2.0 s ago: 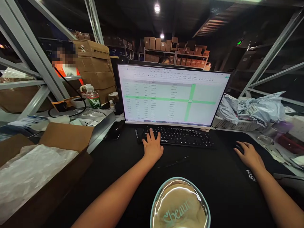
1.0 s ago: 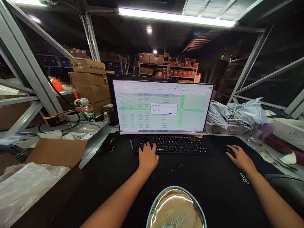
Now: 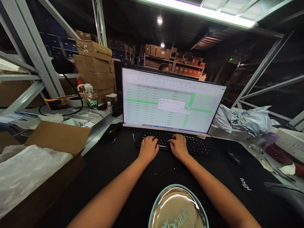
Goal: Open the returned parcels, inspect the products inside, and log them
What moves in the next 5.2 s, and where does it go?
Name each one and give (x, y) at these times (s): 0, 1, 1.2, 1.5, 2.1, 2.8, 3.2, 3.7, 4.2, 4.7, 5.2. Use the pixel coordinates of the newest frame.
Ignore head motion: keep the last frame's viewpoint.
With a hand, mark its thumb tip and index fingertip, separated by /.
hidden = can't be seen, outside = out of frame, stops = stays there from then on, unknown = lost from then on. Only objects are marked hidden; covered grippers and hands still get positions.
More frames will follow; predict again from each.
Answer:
black computer mouse: (234, 158) (234, 158) (234, 158) (226, 151) (232, 157) stops
right hand: (171, 143)/(168, 141) (167, 144)/(168, 138) (185, 139)/(185, 135) (221, 150)/(222, 145) (228, 157)/(228, 151) (229, 157)/(228, 150) (230, 157)/(230, 150) stops

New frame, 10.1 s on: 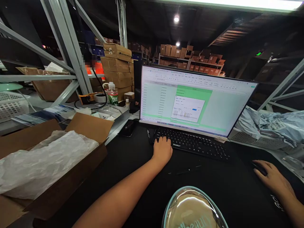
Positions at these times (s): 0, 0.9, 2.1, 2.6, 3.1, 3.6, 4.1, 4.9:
left hand: (169, 146)/(169, 143) (169, 151)/(167, 136) (169, 151)/(170, 142) (168, 151)/(170, 143) (168, 151)/(170, 143) (169, 151)/(170, 143) (169, 151)/(170, 138) (168, 151)/(173, 141)

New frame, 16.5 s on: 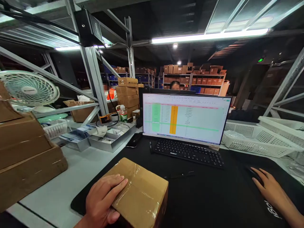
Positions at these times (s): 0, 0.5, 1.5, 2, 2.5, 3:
black computer mouse: (256, 176) (247, 172) stops
slim black knife: (180, 175) (180, 175) (132, 164) (143, 176) hidden hidden
small taped cardboard parcel: (138, 195) (134, 192) (131, 200) (126, 203) (128, 200) (135, 195)
left hand: (116, 220)/(127, 181) (120, 210)/(124, 180) (122, 218)/(117, 194) (121, 218)/(113, 201) (124, 215)/(123, 190) (137, 223)/(135, 180)
right hand: (253, 177)/(251, 168) (242, 172)/(243, 162) (140, 165)/(136, 161) (155, 183)/(144, 181) (221, 202)/(215, 198) (165, 178)/(157, 168)

